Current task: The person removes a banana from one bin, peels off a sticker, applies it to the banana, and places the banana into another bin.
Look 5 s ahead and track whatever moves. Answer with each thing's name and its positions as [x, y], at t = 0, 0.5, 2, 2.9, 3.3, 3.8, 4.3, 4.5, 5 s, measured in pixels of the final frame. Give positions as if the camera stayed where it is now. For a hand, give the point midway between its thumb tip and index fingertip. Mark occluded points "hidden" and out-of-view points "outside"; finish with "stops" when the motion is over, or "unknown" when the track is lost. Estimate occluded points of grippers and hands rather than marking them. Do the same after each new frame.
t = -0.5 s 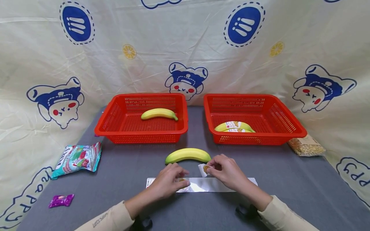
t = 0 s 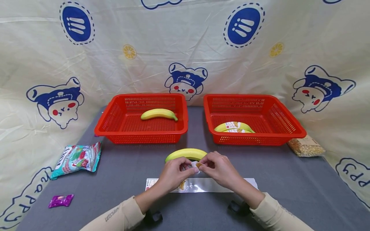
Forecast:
white banana label sticker: [197, 166] [196, 166] [190, 152] stops
left hand: [201, 168] [195, 165] [191, 151] stops
right hand: [205, 166] [206, 163] [203, 154] [204, 151] [203, 152] [203, 151] [200, 153] stops

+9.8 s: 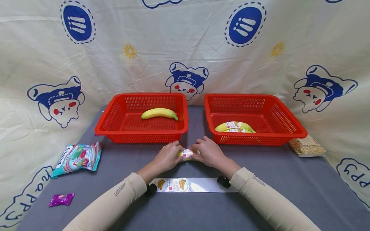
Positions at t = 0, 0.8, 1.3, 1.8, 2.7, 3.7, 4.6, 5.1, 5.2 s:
yellow banana: [189, 155] [190, 155] [190, 155] [191, 155] [191, 155] [232, 115] [239, 113] [236, 116] [236, 117]
white banana label sticker: [190, 153] [191, 154] [192, 154] [191, 153] [191, 153] [231, 113] [239, 111] [237, 114] [237, 115]
left hand: [191, 154] [187, 155] [183, 157] [183, 157] [183, 157] [218, 119] [232, 117] [230, 120] [230, 120]
right hand: [196, 154] [205, 155] [205, 155] [229, 145] [256, 133] [255, 134] [257, 139] stops

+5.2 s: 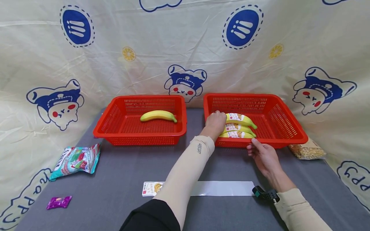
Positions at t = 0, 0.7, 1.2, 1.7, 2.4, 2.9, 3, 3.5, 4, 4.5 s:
left hand: [229, 122] [232, 116] [214, 122] [180, 123] [151, 106] [146, 110] [147, 110] [153, 109] [154, 100] [155, 106]
right hand: [255, 140] [254, 140] [254, 136] [232, 142] [192, 129] [184, 123] [184, 124] [185, 127] [185, 129] [184, 132]

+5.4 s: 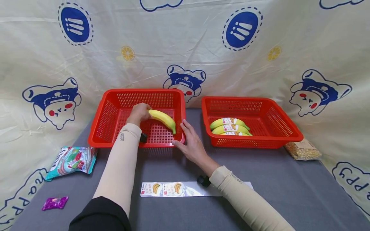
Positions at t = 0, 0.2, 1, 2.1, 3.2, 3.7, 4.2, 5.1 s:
yellow banana: [161, 117] [158, 113] [159, 104] [169, 160] [181, 159] stops
left hand: [158, 112] [155, 109] [150, 106] [163, 160] [173, 156] [160, 171] [167, 186] [167, 189]
right hand: [183, 133] [183, 131] [184, 127] [184, 126] [184, 124] [182, 149] [183, 183] [184, 188]

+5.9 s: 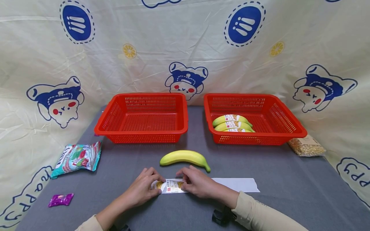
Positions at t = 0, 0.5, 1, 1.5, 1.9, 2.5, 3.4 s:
white banana label sticker: [176, 185] [178, 181] [180, 176] [184, 173] [185, 167] [185, 155] [185, 154]
left hand: [171, 185] [171, 184] [184, 179] [183, 175] [186, 168] [186, 156] [185, 155]
right hand: [185, 181] [188, 180] [189, 176] [193, 173] [198, 168] [198, 158] [197, 156]

